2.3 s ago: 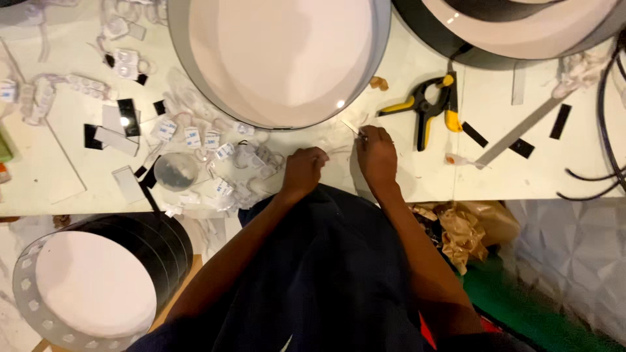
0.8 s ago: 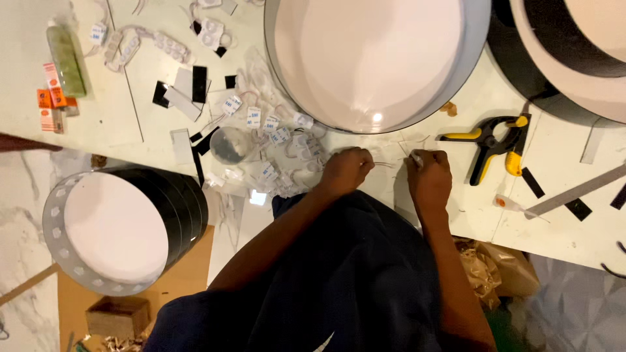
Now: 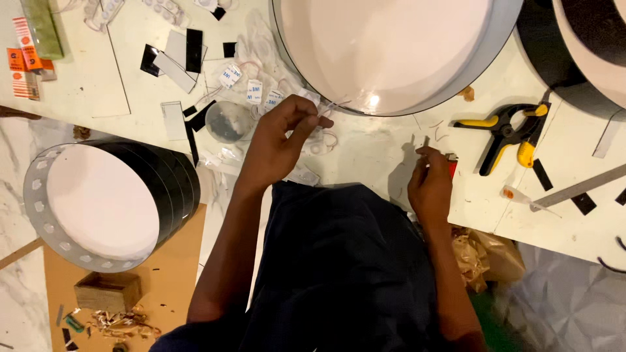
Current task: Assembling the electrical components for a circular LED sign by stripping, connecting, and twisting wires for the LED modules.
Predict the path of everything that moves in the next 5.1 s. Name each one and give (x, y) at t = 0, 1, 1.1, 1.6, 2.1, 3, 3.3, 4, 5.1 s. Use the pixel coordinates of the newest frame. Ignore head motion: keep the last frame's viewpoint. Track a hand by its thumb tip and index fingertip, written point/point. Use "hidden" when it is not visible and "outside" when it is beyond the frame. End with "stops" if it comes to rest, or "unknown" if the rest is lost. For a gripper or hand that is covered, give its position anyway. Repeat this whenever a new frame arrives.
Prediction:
small metal cutter blade: (425, 144) (411, 162) (421, 159) (407, 142) (405, 142) (401, 140) (403, 142) (398, 136) (397, 132)
white LED module string with wires: (315, 137) (316, 135) (320, 136) (321, 138) (322, 134) (325, 135) (331, 134) (332, 132) (326, 137)
left hand: (316, 117)/(321, 117) (367, 136)/(366, 140) (374, 137)/(375, 142) (388, 139)/(376, 141) (401, 138)/(374, 146) (397, 136)/(377, 147) (405, 135)/(386, 149) (403, 132)/(385, 145) (390, 135)/(378, 142)
right hand: (423, 162)/(420, 151) (401, 168)/(400, 163) (408, 176)/(438, 153) (403, 155)/(406, 147) (404, 153)/(405, 144) (401, 154)/(401, 145) (401, 155)/(400, 151) (401, 149)/(397, 141) (399, 145)/(397, 132)

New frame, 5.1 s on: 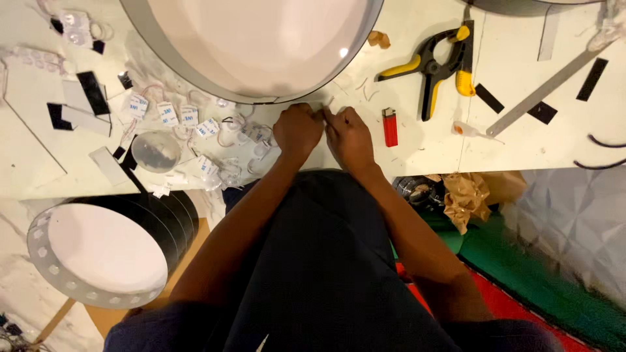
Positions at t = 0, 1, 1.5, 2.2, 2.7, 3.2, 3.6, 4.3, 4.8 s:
small metal cutter blade: (323, 109) (326, 128) (328, 129) (315, 121) (315, 119) (318, 121) (321, 129) (319, 127) (321, 133)
right hand: (330, 121)/(322, 109) (334, 133)/(326, 117) (337, 129)/(334, 118) (330, 122)/(328, 109) (332, 124)/(328, 111) (333, 131)/(328, 115) (332, 135)/(328, 122) (331, 129)/(326, 117) (331, 139)/(327, 128)

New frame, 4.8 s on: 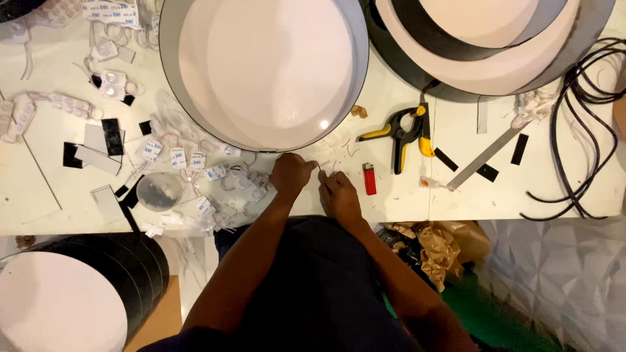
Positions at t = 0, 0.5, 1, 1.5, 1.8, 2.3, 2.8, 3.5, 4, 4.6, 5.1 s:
small metal cutter blade: (320, 169) (330, 159) (338, 169) stops
red lighter: (370, 179) (370, 179) (373, 177) (364, 186) (377, 193) (377, 199) (367, 212) (354, 209) (398, 242) (382, 251) (404, 229)
white LED module string with wires: (248, 184) (253, 178) (255, 182) (258, 190) (261, 190) (300, 207) (312, 232) (307, 229) (304, 229) (313, 233) (324, 238)
left hand: (317, 164)/(305, 169) (316, 158)/(307, 168) (315, 182)/(315, 179) (323, 179)/(319, 187) (327, 184)/(330, 189) (328, 197)/(327, 196) (343, 222)/(339, 223) (339, 223)/(336, 222) (338, 220)/(333, 219) (343, 226)/(339, 231) (356, 225)/(346, 236)
right hand: (322, 183)/(319, 174) (331, 166)/(332, 163) (367, 180)/(381, 167) (342, 186)/(343, 165) (342, 180)/(342, 183) (391, 184)/(362, 178) (373, 194)/(352, 221) (352, 205)/(356, 200) (365, 217)/(377, 199) (364, 213)/(365, 218) (393, 196)/(394, 206)

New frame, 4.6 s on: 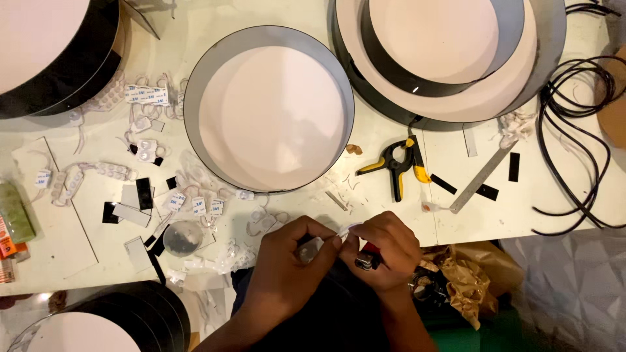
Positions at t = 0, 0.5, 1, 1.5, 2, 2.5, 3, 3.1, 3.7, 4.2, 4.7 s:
red lighter: (369, 257) (392, 240) (390, 202) (365, 229) (359, 238) (394, 233) (387, 258) (392, 253) (379, 208) (403, 254) (409, 253)
white LED module string with wires: (310, 249) (320, 253) (298, 252) (314, 252) (318, 258) (309, 253) (322, 253) (325, 251) (291, 242) (309, 245) (311, 250)
left hand: (336, 241)/(333, 246) (347, 239)/(340, 250) (327, 236)/(319, 250) (344, 240)/(336, 246) (348, 247)/(340, 250) (337, 238)/(332, 245) (347, 242)/(341, 250) (349, 240)/(343, 248) (321, 229)/(313, 240) (340, 230)/(334, 241) (342, 235)/(335, 249)
right hand: (352, 228)/(351, 230) (379, 213)/(382, 221) (385, 208)/(388, 195) (380, 216)/(360, 242) (364, 222)/(358, 247) (376, 247)/(366, 217) (366, 224)/(368, 228) (372, 220)/(374, 225) (362, 209)/(375, 217) (349, 243)/(364, 218) (382, 222)/(376, 230)

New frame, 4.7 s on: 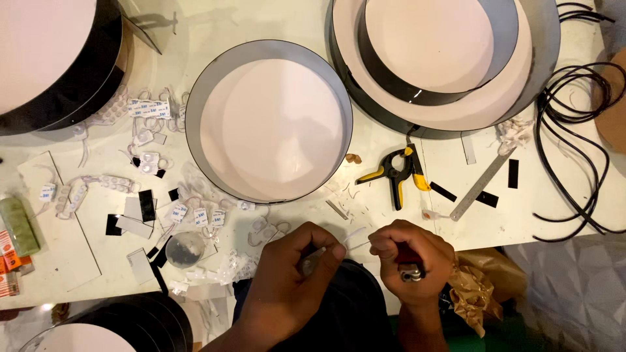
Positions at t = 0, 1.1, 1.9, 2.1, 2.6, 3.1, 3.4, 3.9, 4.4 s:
red lighter: (409, 265) (363, 249) (362, 248) (362, 247) (390, 267) (385, 252) (458, 182) (395, 202) (387, 233)
white LED module string with wires: (312, 262) (320, 277) (318, 276) (318, 275) (314, 266) (321, 263) (291, 266) (291, 261) (300, 264)
left hand: (342, 247)/(336, 261) (355, 264)/(344, 276) (354, 264)/(342, 277) (353, 262)/(342, 275) (340, 254)/(333, 262) (340, 253)/(334, 260) (319, 251)/(310, 268) (319, 244)/(314, 254) (329, 245)/(325, 255)
right hand: (382, 234)/(376, 241) (375, 229)/(354, 258) (371, 229)/(351, 258) (371, 226)/(352, 258) (359, 245)/(350, 240) (360, 229)/(354, 231) (440, 176)/(441, 166) (386, 198)/(389, 204) (389, 239)/(365, 246)

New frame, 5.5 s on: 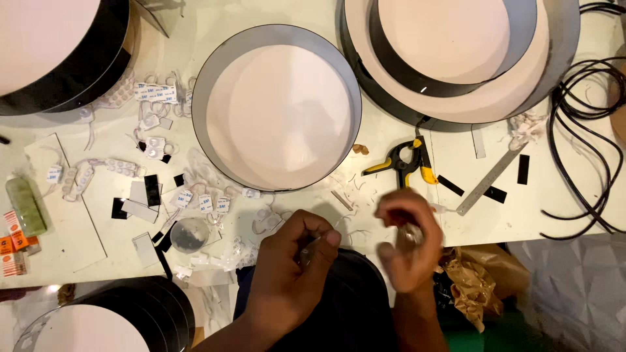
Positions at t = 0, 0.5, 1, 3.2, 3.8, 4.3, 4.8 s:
red lighter: (407, 228) (390, 265) (439, 218) (364, 205) (364, 205) (364, 205) hidden
white LED module string with wires: (306, 254) (312, 253) (309, 258) (253, 233) (280, 246) (318, 249) (293, 243)
left hand: (335, 235)/(331, 242) (340, 235)/(335, 243) (334, 240)/(329, 255) (226, 229)/(229, 232) (276, 236)/(278, 237) (298, 237)/(300, 247) (265, 238)/(272, 251)
right hand: (382, 238)/(377, 209) (360, 227)/(359, 230) (426, 196)/(423, 198) outside/(325, 345) (298, 248)/(301, 217) (325, 250)/(332, 248) (313, 248)/(318, 252)

